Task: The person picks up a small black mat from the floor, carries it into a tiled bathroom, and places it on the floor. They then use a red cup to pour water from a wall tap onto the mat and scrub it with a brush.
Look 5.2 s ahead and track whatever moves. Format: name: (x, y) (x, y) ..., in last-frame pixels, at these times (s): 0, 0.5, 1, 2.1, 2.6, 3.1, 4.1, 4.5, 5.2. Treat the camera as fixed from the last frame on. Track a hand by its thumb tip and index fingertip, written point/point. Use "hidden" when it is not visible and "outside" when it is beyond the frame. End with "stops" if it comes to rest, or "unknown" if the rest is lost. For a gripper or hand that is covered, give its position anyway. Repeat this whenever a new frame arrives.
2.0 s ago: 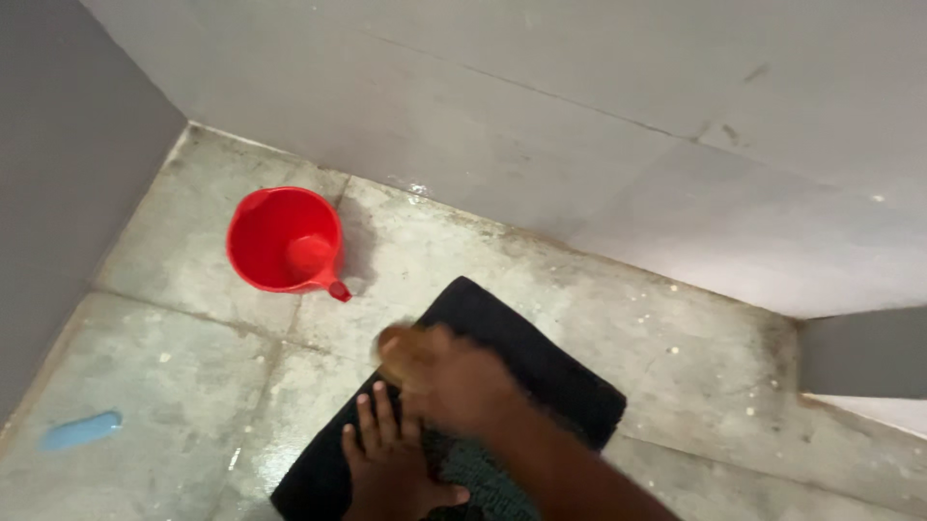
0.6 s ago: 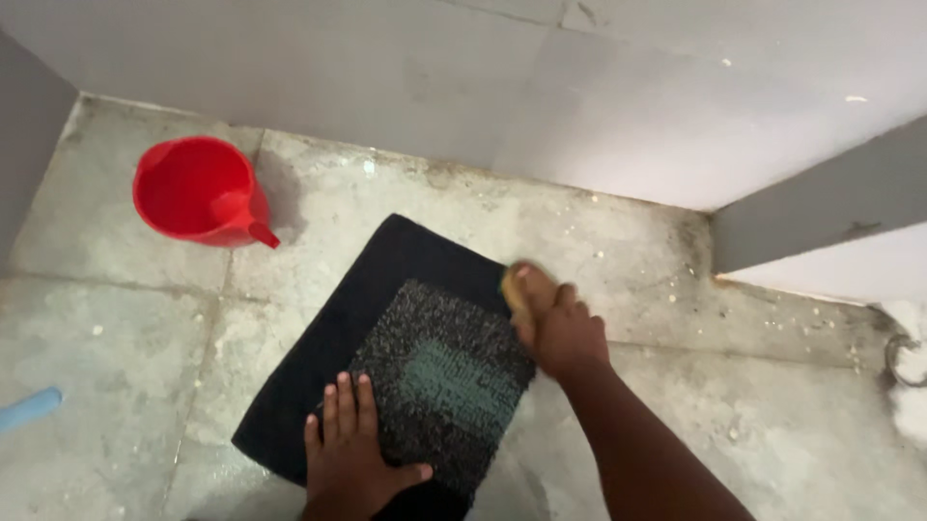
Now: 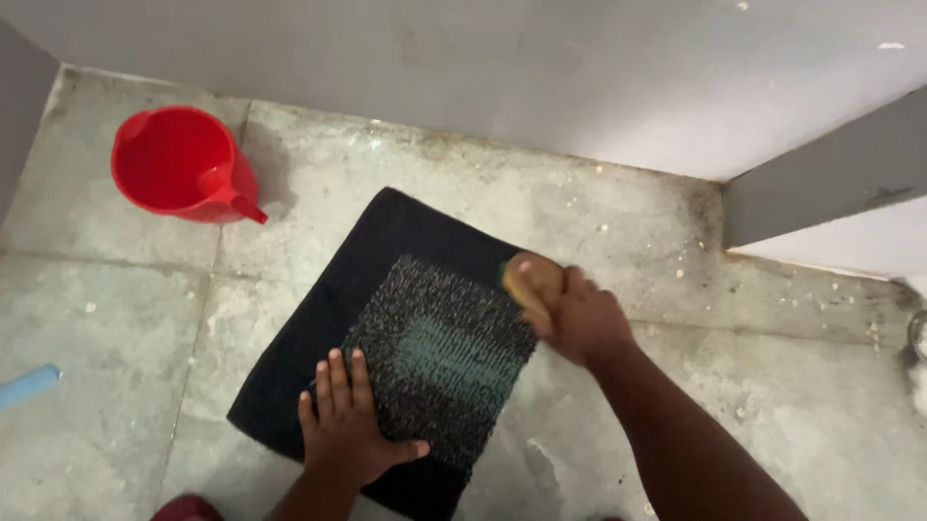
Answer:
black mat with green center: (398, 344) (398, 344) (398, 344) (585, 353) (459, 345) (460, 332) (478, 345) stops
brown scrub brush: (532, 287) (460, 422) (600, 264) (656, 284) (656, 284) (633, 291) (408, 162) (404, 203) (509, 202)
left hand: (428, 451)/(351, 353) (432, 457)/(355, 358) (440, 476)/(418, 418) (471, 488)/(500, 463) (322, 426)/(311, 413) (479, 467)/(480, 450) (415, 402)/(413, 357) (402, 328)/(388, 225) (401, 334)/(382, 226)
right hand: (523, 323)/(528, 274) (469, 432)/(443, 399) (584, 302)/(582, 251) (572, 117)/(549, 116) (552, 280)/(537, 226) (602, 268)/(641, 237) (418, 216)/(423, 172) (417, 269)/(427, 211) (497, 247)/(517, 200)

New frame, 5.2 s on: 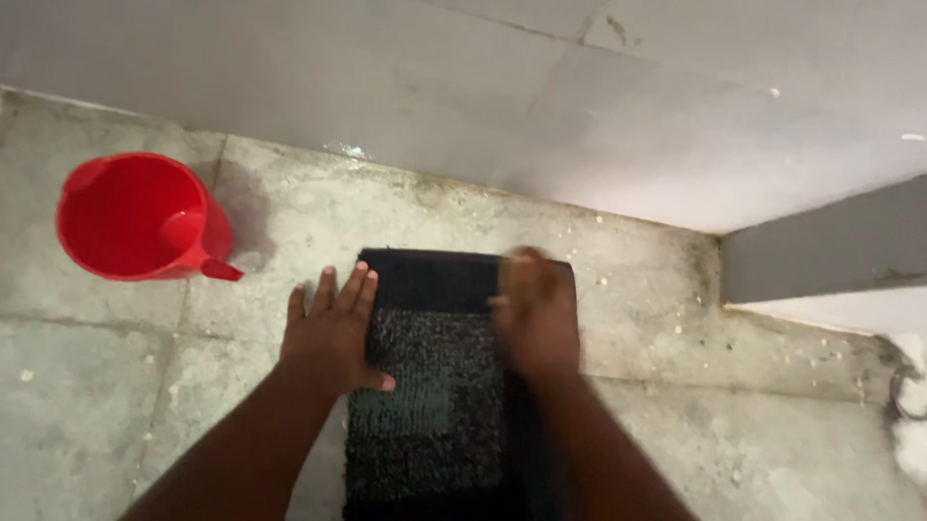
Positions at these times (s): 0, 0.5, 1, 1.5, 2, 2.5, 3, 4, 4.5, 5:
brown scrub brush: (521, 282) (433, 325) (424, 364) (535, 399) (614, 420) (585, 482) outside outside outside (633, 484)
left hand: (389, 398)/(372, 277) (388, 383)/(374, 274) (391, 436)/(385, 342) (365, 477)/(373, 350) (368, 481)/(377, 360) (372, 514)/(376, 395) outside/(368, 453) outside/(383, 463) outside/(388, 462) outside/(395, 419)
right hand: (496, 304)/(520, 256) (418, 347)/(438, 303) (412, 380)/(441, 332) (496, 387)/(531, 336) (544, 399)/(576, 354) (527, 458)/(563, 405) outside/(472, 482) outside/(530, 492) (601, 499)/(648, 466) (570, 459)/(603, 411)

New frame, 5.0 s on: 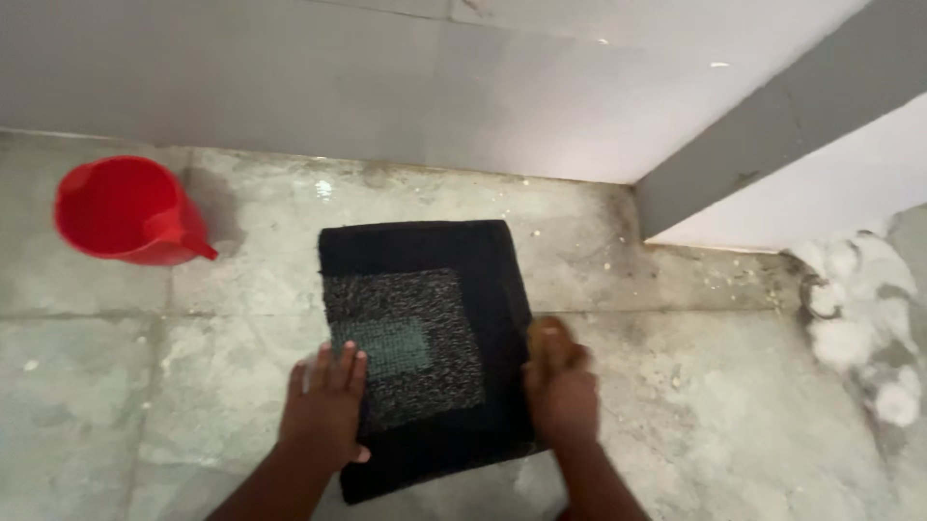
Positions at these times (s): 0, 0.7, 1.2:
brown scrub brush: (549, 347) (568, 307) (534, 285)
left hand: (364, 455)/(359, 350) (366, 417)/(354, 318) unknown
right hand: (517, 366)/(539, 321) (524, 316)/(560, 289) (505, 305)/(527, 264)

